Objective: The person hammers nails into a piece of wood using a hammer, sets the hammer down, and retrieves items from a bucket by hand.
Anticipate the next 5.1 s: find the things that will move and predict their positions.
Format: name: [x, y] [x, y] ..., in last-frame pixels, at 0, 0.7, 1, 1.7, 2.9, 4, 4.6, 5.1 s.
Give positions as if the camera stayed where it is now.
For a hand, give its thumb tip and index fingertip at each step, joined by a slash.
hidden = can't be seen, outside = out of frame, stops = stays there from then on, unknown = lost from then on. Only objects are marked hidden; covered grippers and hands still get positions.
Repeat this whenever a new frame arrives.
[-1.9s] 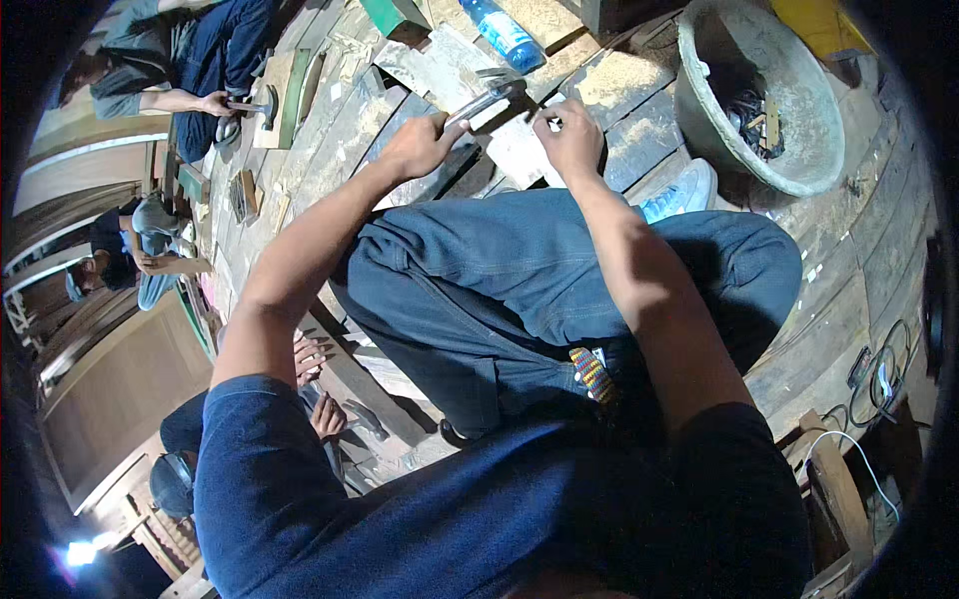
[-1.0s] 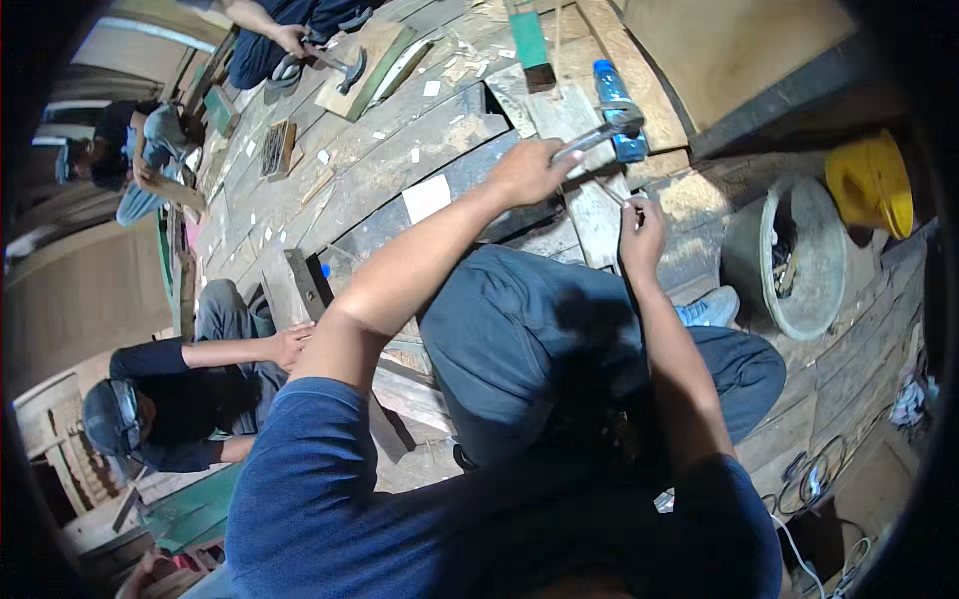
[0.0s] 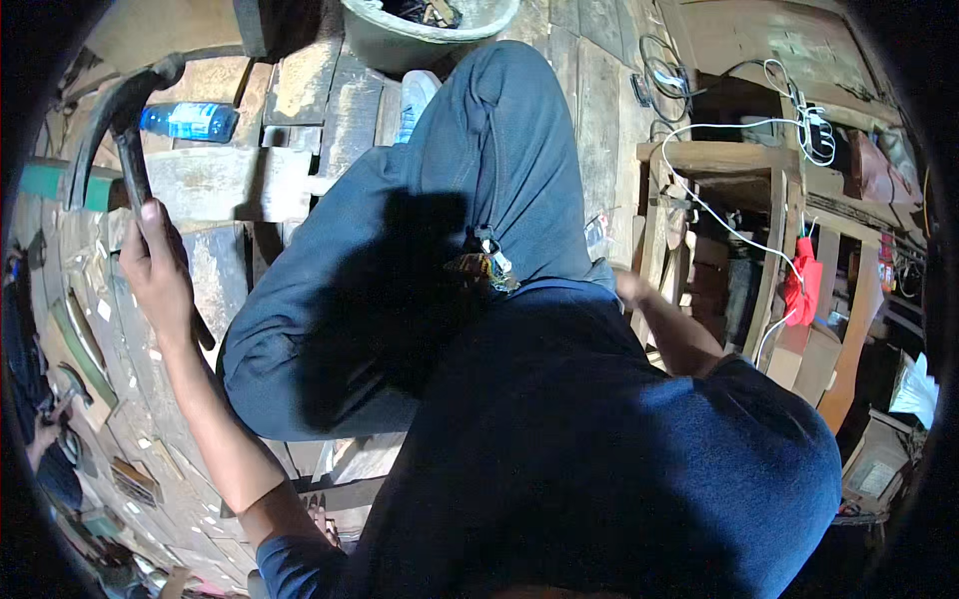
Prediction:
claw hammer: [135, 168] [155, 180] [175, 190] [153, 201] [172, 229] [198, 218] [194, 224] [200, 230]
left hand: [149, 203]/[170, 219] [169, 213]/[179, 243] [181, 215]/[189, 247] [169, 215]/[154, 247] [180, 234]/[164, 260] [204, 235]/[189, 254] [199, 243]/[190, 268] [209, 238]/[196, 266]
right hand: [597, 261]/[583, 268] [572, 253]/[550, 270] [554, 243]/[537, 259] [560, 250]/[550, 261] [445, 18]/[433, 27] [472, 22]/[463, 31] outside outside

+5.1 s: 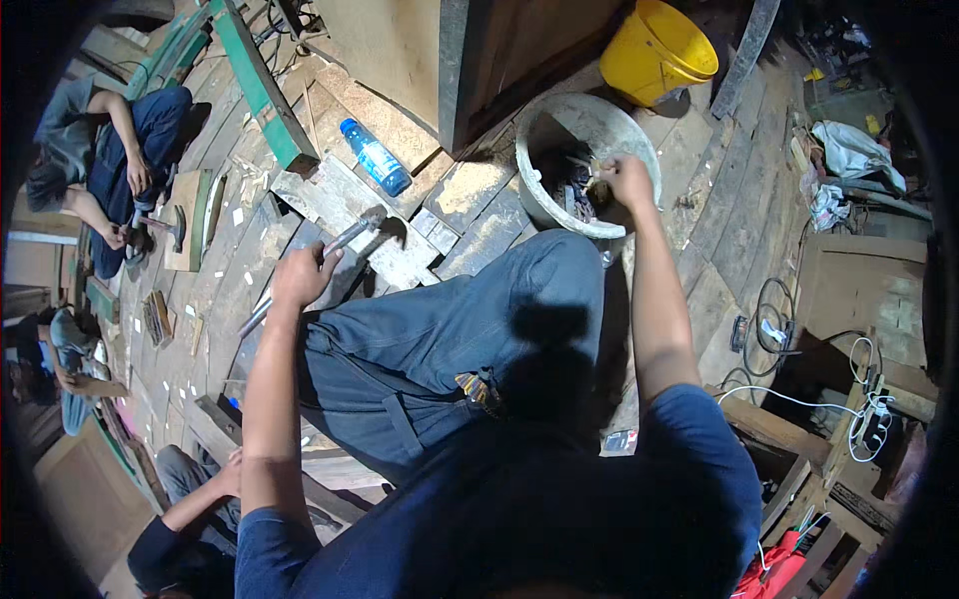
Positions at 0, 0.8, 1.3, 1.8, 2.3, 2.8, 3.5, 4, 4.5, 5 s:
claw hammer: [337, 243] [304, 223] [328, 228] [329, 237] [340, 240] [331, 237] [335, 242] [322, 232] [330, 239] [330, 227]
long metal nail: [598, 175] [388, 218] [388, 227] [385, 227] [389, 227] [383, 235] [388, 238] [383, 225] stops
left hand: [339, 254]/[319, 261] [306, 233]/[303, 236] [325, 246]/[317, 255] [324, 245]/[317, 248] [331, 252]/[320, 257] [327, 253]/[318, 260] [327, 254]/[316, 260] [320, 246]/[311, 257] [326, 254]/[315, 262] [325, 244]/[318, 255]
right hand: [598, 173]/[602, 171] [404, 225]/[409, 222] [400, 230]/[405, 230] [397, 231]/[401, 230] [398, 228]/[402, 227] [393, 237]/[394, 234] stops

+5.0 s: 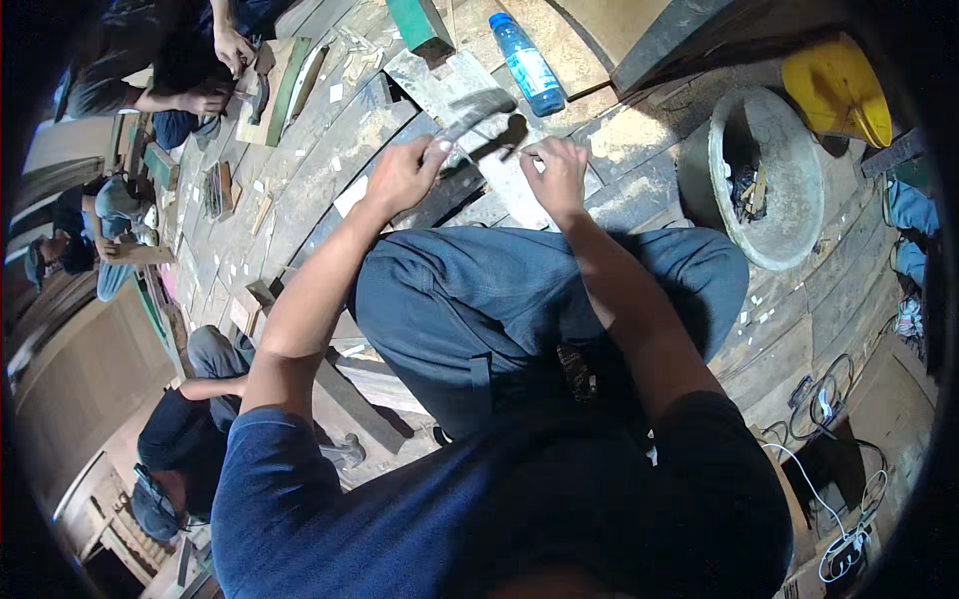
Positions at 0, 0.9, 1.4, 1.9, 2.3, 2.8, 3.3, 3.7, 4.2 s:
claw hammer: [457, 129] [466, 133] [464, 124] [458, 109] [452, 135] [456, 146] [461, 143] [445, 118] [449, 134]
long metal nail: [517, 150] [530, 136] [535, 140] [530, 138] [524, 144] [523, 146] [524, 150] [524, 149] [525, 140]
right hand: [526, 155]/[530, 154] [538, 142]/[544, 142] [541, 140]/[546, 142] [538, 141]/[544, 143] [531, 147]/[539, 147] [529, 148]/[536, 150] [530, 152]/[536, 152] [529, 150]/[533, 150] [534, 143]/[540, 143]

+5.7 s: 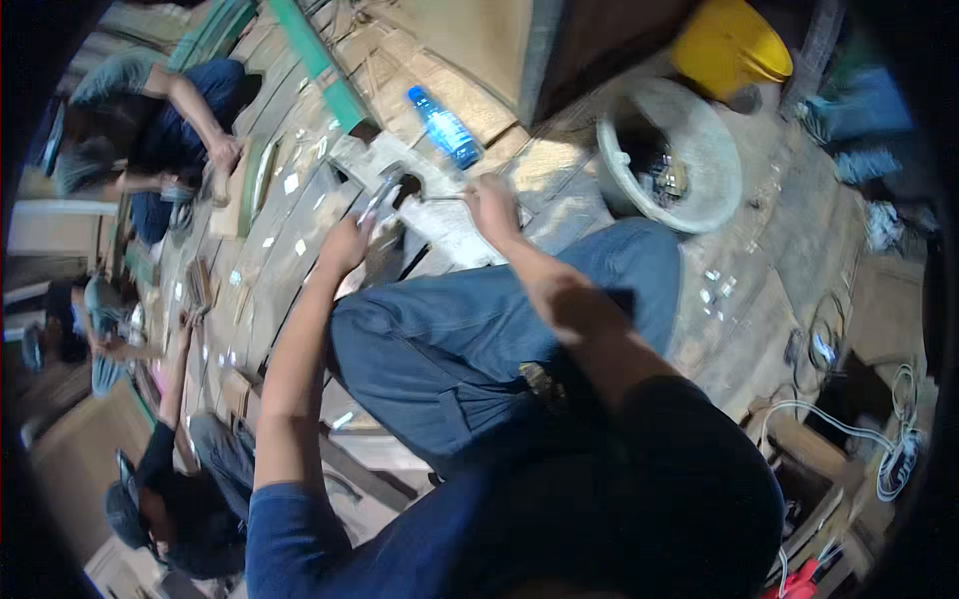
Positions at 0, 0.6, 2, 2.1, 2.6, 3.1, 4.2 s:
claw hammer: [378, 199] [383, 209] [361, 189] [367, 186] [401, 208] [402, 207] [392, 207]
long metal nail: [445, 198] [583, 227] [449, 216] [458, 216] [459, 211] stops
left hand: [377, 210]/[363, 222] [364, 234]/[353, 222] [368, 217]/[352, 236] [372, 211]/[361, 227] [396, 229]/[387, 231] [400, 225]/[387, 232] [393, 219]/[379, 233]
right hand: [469, 191]/[476, 188] [591, 227]/[594, 218] [479, 216]/[474, 213] [479, 217]/[475, 214] [474, 215]/[477, 211] [470, 205]/[474, 203] [469, 208]/[473, 203]

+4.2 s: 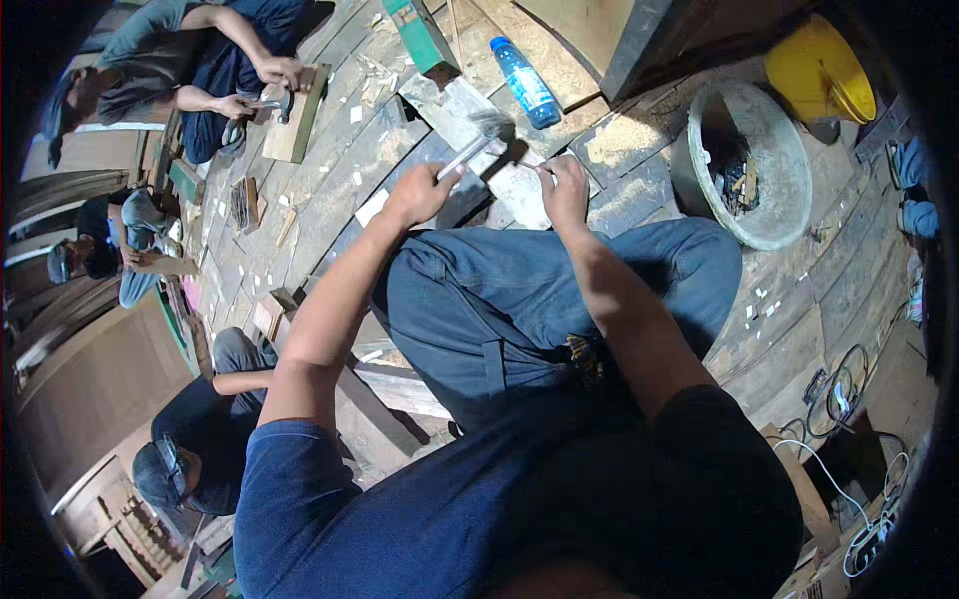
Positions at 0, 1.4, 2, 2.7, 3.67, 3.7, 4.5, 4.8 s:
claw hammer: [465, 156] [466, 170] [469, 153] [469, 142] [466, 151] [465, 164] [425, 116] [425, 132]
long metal nail: [532, 168] [528, 176] [534, 168] [531, 166] [530, 164] [529, 167] [499, 197] [486, 211]
left hand: [464, 168]/[446, 178] [459, 181]/[442, 187] [461, 172]/[447, 179] [461, 169]/[446, 176] [457, 175]/[441, 184] [457, 177]/[441, 186] [429, 130]/[410, 138] [441, 142]/[421, 146]
right hand: [540, 171]/[545, 167] [535, 177]/[539, 173] [540, 171]/[545, 171] [538, 171]/[542, 169] [538, 172]/[542, 169] [538, 172]/[541, 170] [432, 169]/[428, 149] [503, 209]/[502, 210]

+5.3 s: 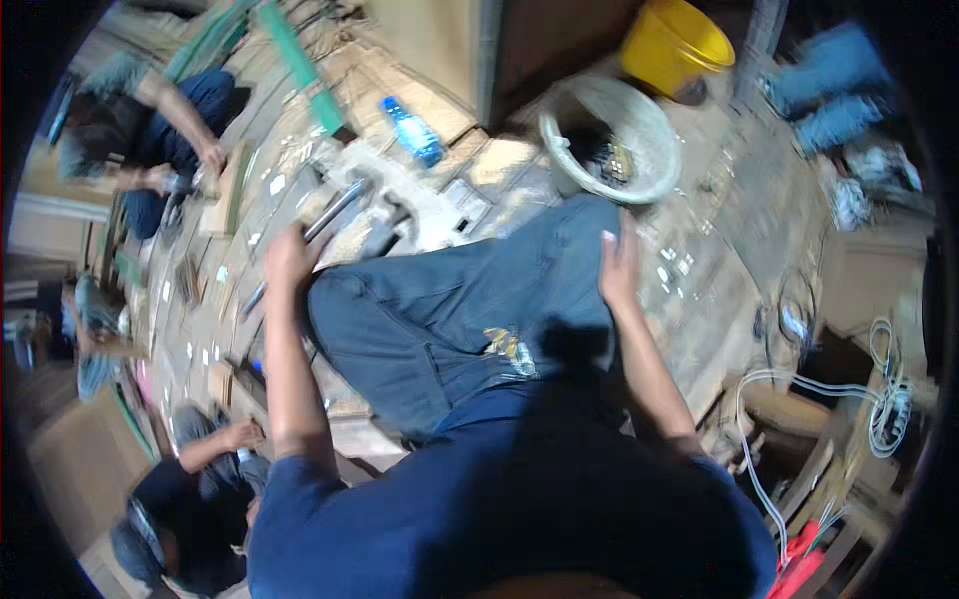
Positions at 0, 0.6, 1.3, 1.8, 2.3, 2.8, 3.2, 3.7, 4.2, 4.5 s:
claw hammer: [324, 222] [330, 226] [368, 216] [377, 208] stops
left hand: [335, 232]/[311, 234] [310, 225]/[301, 234] [342, 216]/[343, 225] [287, 280]/[297, 286] [279, 325]/[293, 316] [287, 327]/[306, 314] [329, 381]/[350, 367] [341, 393]/[357, 380] [343, 402]/[357, 393] [343, 402]/[354, 397]
right hand: [610, 233]/[627, 212] [628, 238]/[620, 226] [613, 251]/[617, 239] [622, 253]/[621, 243] [610, 264]/[630, 242] [605, 262]/[630, 241] [611, 298]/[588, 294] [564, 275]/[561, 239] [677, 214]/[675, 194] [606, 149]/[612, 137]

